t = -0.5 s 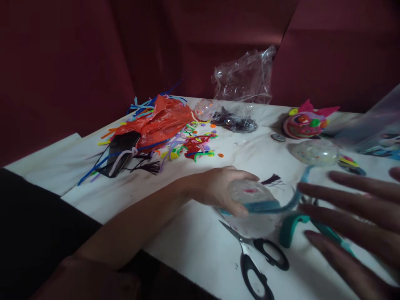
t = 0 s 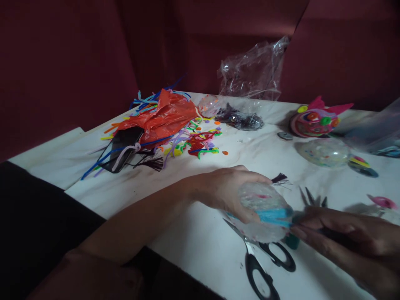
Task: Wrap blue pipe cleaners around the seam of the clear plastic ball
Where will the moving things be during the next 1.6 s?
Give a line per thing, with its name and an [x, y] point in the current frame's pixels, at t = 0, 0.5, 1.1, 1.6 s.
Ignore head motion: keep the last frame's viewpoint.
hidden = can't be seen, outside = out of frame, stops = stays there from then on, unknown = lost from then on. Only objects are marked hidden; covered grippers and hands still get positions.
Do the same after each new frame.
light blue pipe cleaner: [280, 218] [278, 219] [276, 215] [273, 212]

